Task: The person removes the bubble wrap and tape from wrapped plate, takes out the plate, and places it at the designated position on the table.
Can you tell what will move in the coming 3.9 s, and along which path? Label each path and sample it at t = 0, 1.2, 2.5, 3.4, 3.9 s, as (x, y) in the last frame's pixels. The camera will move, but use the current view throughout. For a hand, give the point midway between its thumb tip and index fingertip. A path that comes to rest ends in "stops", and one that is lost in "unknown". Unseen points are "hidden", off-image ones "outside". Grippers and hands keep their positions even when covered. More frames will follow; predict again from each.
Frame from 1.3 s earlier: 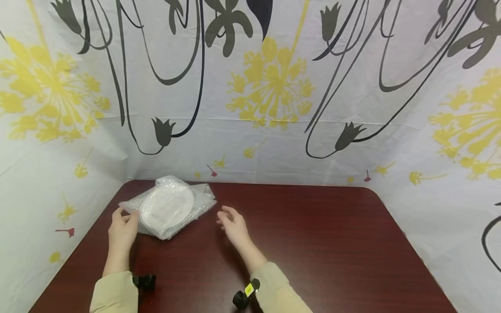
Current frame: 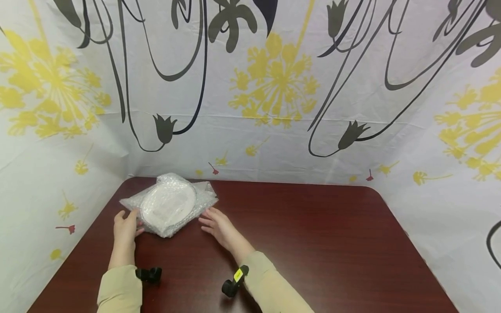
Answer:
white plate with red characters: (168, 204) (171, 206) (177, 205) (182, 204) (187, 204)
bubble wrap sheet: (168, 205) (171, 207) (177, 206) (182, 206) (187, 205)
left hand: (132, 211) (141, 214) (149, 215) (157, 215) (161, 213)

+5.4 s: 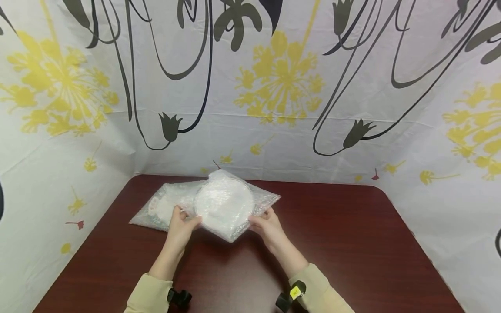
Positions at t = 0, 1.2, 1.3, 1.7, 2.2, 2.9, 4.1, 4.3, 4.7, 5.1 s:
white plate with red characters: (224, 203) (253, 219) (254, 220) (259, 222) (267, 225) (270, 226) stops
bubble wrap sheet: (225, 205) (255, 221) (257, 222) (262, 225) (269, 227) (272, 228) stops
left hand: (200, 214) (229, 223) (231, 225) (237, 226) (243, 228) (246, 228) stops
right hand: (257, 211) (286, 229) (287, 230) (292, 233) (299, 236) (301, 239) (304, 242) (306, 243) (314, 238) (322, 232)

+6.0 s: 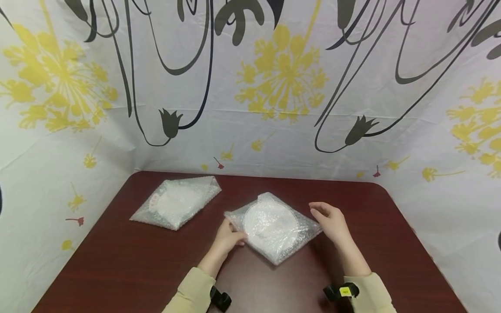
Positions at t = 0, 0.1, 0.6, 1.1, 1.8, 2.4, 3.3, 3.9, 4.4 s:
right hand: (315, 207) (313, 205) (305, 205) (296, 209) (294, 210) stops

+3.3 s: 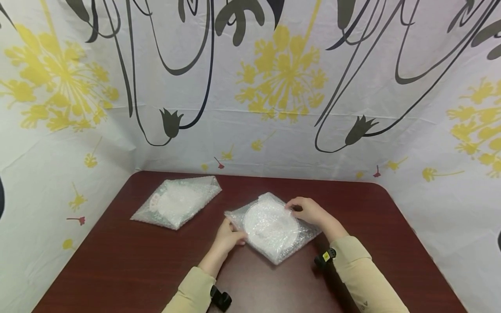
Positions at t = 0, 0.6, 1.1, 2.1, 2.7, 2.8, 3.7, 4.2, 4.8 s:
left hand: (248, 228) (248, 229) (247, 228) (248, 228) (247, 226) (248, 226) (238, 220) stops
right hand: (293, 212) (293, 214) (294, 214) (295, 206) (302, 211) (303, 215) (308, 225) (310, 224) (320, 224)

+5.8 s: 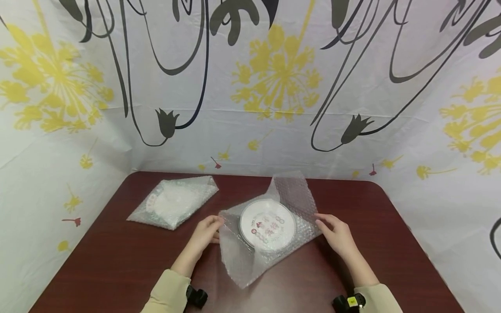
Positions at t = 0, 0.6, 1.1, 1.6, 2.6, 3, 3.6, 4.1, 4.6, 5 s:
bubble wrap sheet: (268, 229) (267, 231) (267, 235) (269, 239) stops
left hand: (228, 222) (229, 232) (228, 234) (226, 234) (228, 237) stops
right hand: (320, 218) (322, 216) (320, 224) (321, 232) (324, 243) (325, 244) (324, 246) (324, 246) (324, 241) (322, 224)

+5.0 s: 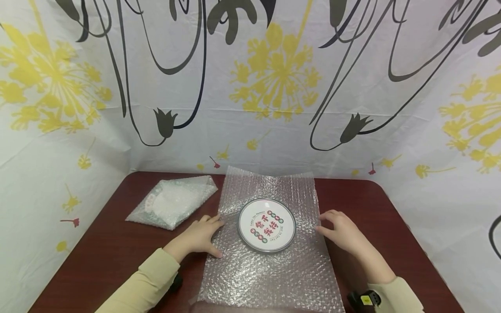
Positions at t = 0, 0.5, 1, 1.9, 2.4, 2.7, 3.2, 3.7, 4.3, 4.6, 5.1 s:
white plate with red characters: (267, 225) (267, 225) (267, 225) (267, 225) (267, 225) (267, 225) (267, 225) (268, 226) (271, 222) (275, 216) (289, 206)
right hand: (321, 224) (309, 215) (303, 217) (297, 224) (297, 224) (298, 225) (298, 226) (300, 228) (302, 227) (307, 224) (319, 219)

